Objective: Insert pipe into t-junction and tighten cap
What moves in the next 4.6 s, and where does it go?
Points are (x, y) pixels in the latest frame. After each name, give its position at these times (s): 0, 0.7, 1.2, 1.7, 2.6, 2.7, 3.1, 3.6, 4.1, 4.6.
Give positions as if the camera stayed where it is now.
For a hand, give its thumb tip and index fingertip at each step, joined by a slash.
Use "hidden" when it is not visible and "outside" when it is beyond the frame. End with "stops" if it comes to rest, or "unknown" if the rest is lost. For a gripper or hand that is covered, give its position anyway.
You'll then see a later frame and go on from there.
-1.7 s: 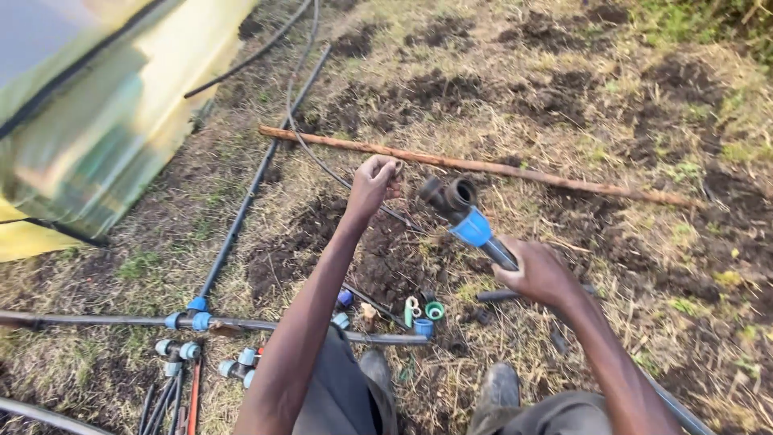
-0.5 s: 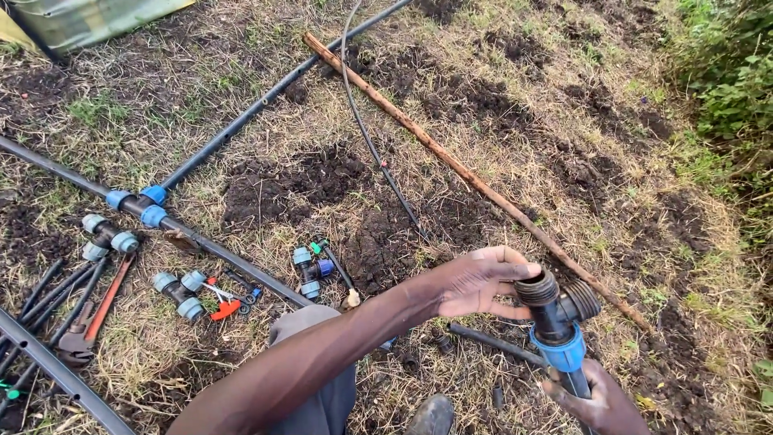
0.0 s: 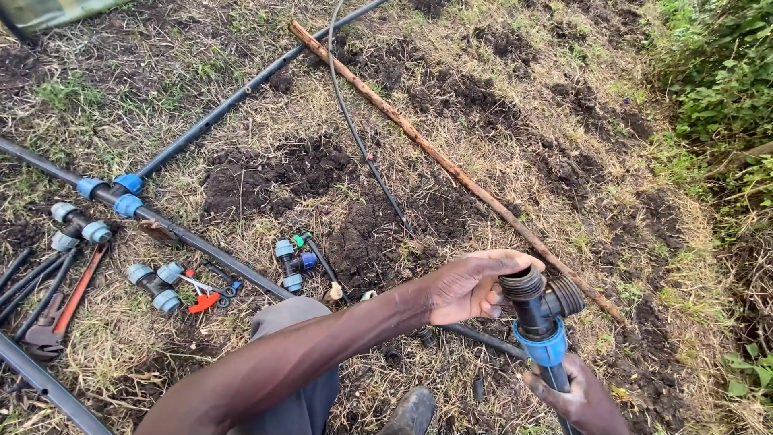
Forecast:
black T-junction with blue collar and attached pipe: (536, 318) (534, 310) (542, 313) (531, 315) (530, 316) (527, 316) (532, 319) (532, 324) (540, 324) (527, 341)
left hand: (519, 266)/(539, 269) (513, 264)/(535, 260) (518, 280)/(545, 261) (513, 280)/(532, 269) (507, 282)/(525, 273) (504, 279)/(520, 273) (513, 280)/(526, 276) (516, 290)/(530, 279) (512, 296)/(541, 278) (495, 319)/(507, 302)
right hand: (528, 379)/(530, 369) (525, 375)/(543, 384) (531, 378)/(542, 378) (528, 386)/(542, 387) (525, 383)/(546, 388) (520, 382)/(543, 388) (522, 381)/(546, 389) (524, 382)/(540, 389) (535, 387)/(535, 375) (516, 397)/(521, 384)

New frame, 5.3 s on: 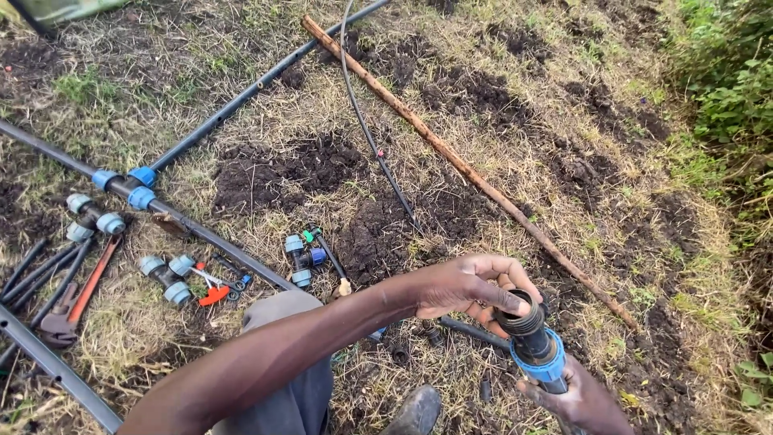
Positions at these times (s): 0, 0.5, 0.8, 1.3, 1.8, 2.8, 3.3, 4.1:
black T-junction with blue collar and attached pipe: (531, 335) (533, 333) (535, 330) (499, 277) (412, 383) (390, 375) (390, 361) (403, 335)
long black pipe: (254, 266) (254, 266) (254, 266) (254, 266) (254, 266) (270, 274) (278, 271) (283, 270)
left hand: (518, 308)/(530, 301) (520, 294)/(532, 294) (513, 299)/(537, 292) (484, 245)/(492, 245) (386, 343)/(390, 324) (372, 330)/(381, 328) (386, 343)/(388, 323) (386, 336)/(391, 329)
right hand: (523, 385)/(533, 359) (523, 386)/(526, 361) (530, 389)/(532, 371) (532, 369)/(544, 345) outside/(490, 416) (465, 416)/(457, 389) (467, 384)/(458, 379) (439, 308)/(435, 317)

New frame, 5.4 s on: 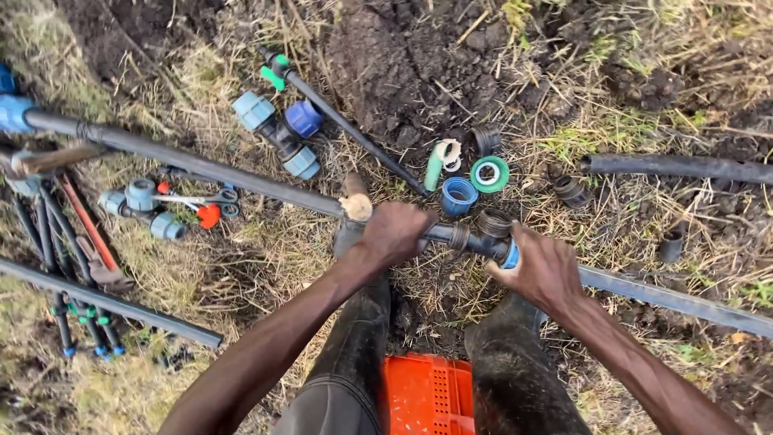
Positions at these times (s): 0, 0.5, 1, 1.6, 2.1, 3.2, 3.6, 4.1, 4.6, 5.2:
black T-junction with blue collar and attached pipe: (486, 240) (484, 238) (482, 239) (483, 240) (517, 243) (527, 251) (510, 257) (520, 280) (504, 261) (516, 284)
blue compression cap: (458, 196) (458, 196) (458, 196) (458, 196) (461, 192) (469, 230) (449, 237) (447, 267) (442, 252) (444, 276)
left hand: (419, 241)/(421, 228) (419, 238)/(421, 231) (415, 236)/(419, 230) (416, 237)/(420, 231) (479, 215)/(453, 167) (503, 254)/(509, 213) (499, 265)/(501, 221) (471, 282)/(512, 275) (502, 264)/(497, 228) (495, 306)/(509, 258)
right hand: (491, 266)/(516, 237) (496, 268)/(509, 236) (490, 267)/(514, 233) (492, 269)/(508, 249) (522, 277)/(537, 239) (530, 281)/(558, 253) (512, 283)/(546, 256) (534, 322)/(540, 289) (519, 288)/(547, 236) (533, 313)/(551, 258)

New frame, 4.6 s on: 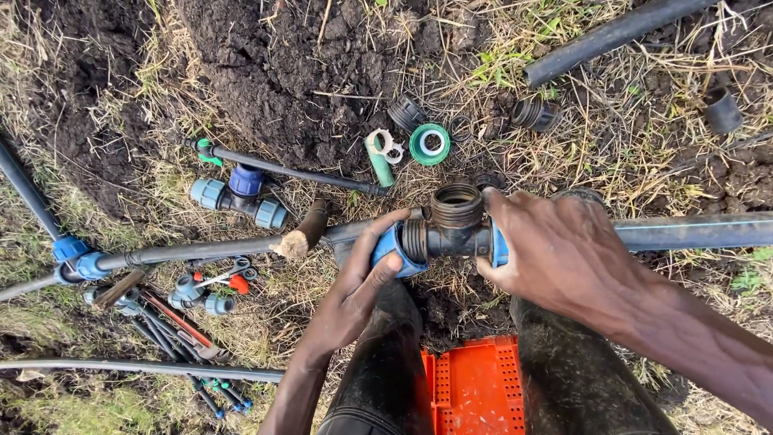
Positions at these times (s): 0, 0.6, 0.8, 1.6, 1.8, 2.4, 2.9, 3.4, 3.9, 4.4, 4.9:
black T-junction with blue collar and attached pipe: (455, 236) (473, 256) (487, 263) (478, 265) (475, 261) (492, 240) (479, 243) (476, 238) (470, 273) (489, 258) (494, 248)
blue compression cap: (396, 250) (408, 272) (425, 279) (427, 287) (418, 276) (438, 245) (425, 248) (427, 242) (414, 285) (432, 269) (432, 256)
left hand: (392, 261)/(405, 214) (427, 300)/(422, 243) (441, 303)/(435, 249) (409, 279)/(440, 242) (459, 324)/(437, 227) (417, 336)/(397, 283) (435, 285)/(416, 211) (455, 284)/(431, 216) (425, 276)/(432, 257) (453, 308)/(444, 244) (447, 306)/(441, 230)
right hand: (483, 258)/(495, 188) (501, 283)/(506, 210) (520, 311)/(509, 265) (518, 300)/(517, 255) (507, 290)/(508, 234) (523, 271)/(533, 216) (505, 271)/(523, 226) (502, 268)/(522, 226) (499, 291)/(501, 226) (514, 279)/(521, 217) (516, 271)/(527, 220)

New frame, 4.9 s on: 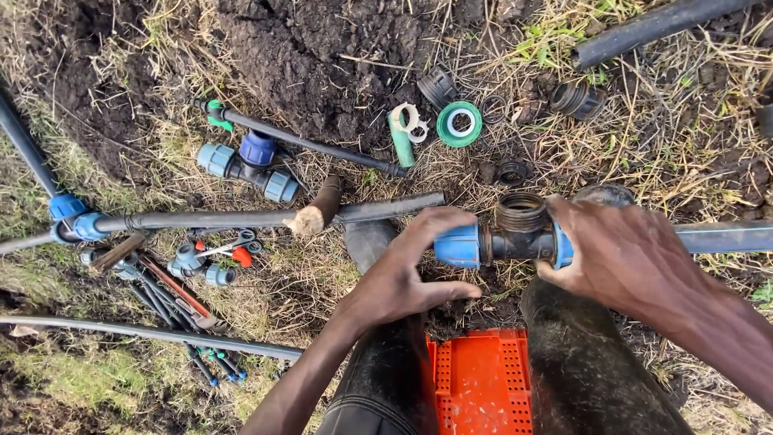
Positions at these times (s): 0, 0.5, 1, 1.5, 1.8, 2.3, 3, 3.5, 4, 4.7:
black T-junction with blue collar and attached pipe: (521, 240) (512, 249) (502, 246) (509, 234) (515, 188) (504, 174) hidden hidden (491, 164) (491, 164)
blue compression cap: (458, 245) (452, 251) (443, 252) (440, 243) (411, 242) (415, 234) (395, 216) (396, 214) (398, 213) (411, 224)
white split grip ring: (405, 117) (405, 117) (405, 117) (405, 117) (405, 117) (405, 117) (405, 117) (400, 127) (407, 210) (415, 219)
left hand: (475, 299)/(473, 219) (469, 273)/(463, 213) (452, 223)/(476, 244) (455, 254)/(461, 218) (394, 226)/(429, 221) (391, 227)/(425, 209) (366, 214)/(399, 185) (367, 214)/(398, 183) (378, 215)/(403, 186) (409, 241)/(406, 194)
right hand: (543, 266)/(559, 214) (537, 273)/(547, 212) (527, 270)/(540, 205) (530, 262)/(544, 201) (525, 216)/(558, 148) (518, 190)/(547, 154) (404, 133)/(411, 131) (406, 138)/(407, 145) (421, 228)/(405, 218) (416, 230)/(419, 207)

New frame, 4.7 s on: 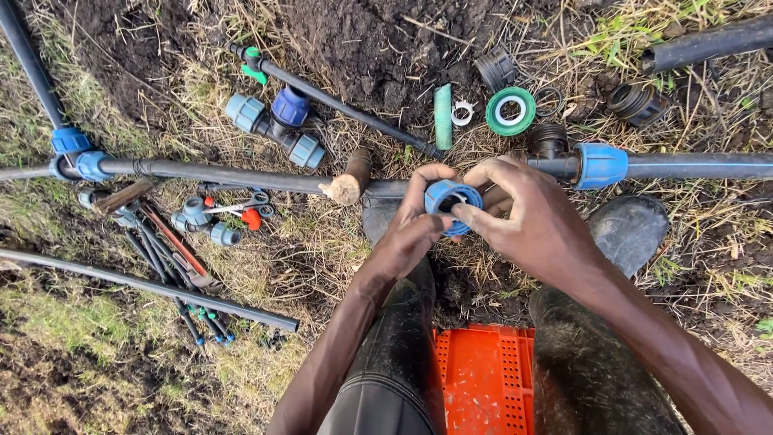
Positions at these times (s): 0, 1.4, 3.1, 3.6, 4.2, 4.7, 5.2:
black T-junction with blue collar and attached pipe: (552, 163) (552, 163) (552, 163) (552, 163) (552, 163) (536, 146) (616, 227)
blue compression cap: (452, 207) (444, 204) (481, 225) (486, 202) (488, 200) (476, 200) (476, 200)
left hand: (449, 224)/(449, 176) (442, 203)/(450, 175) (487, 226)/(481, 208) (491, 213)/(472, 209) (485, 219)/(458, 232) (469, 204)/(473, 195) (511, 231)/(531, 217)
right hand: (459, 214)/(463, 191) (454, 202)/(453, 184) (579, 218)/(590, 207) unknown

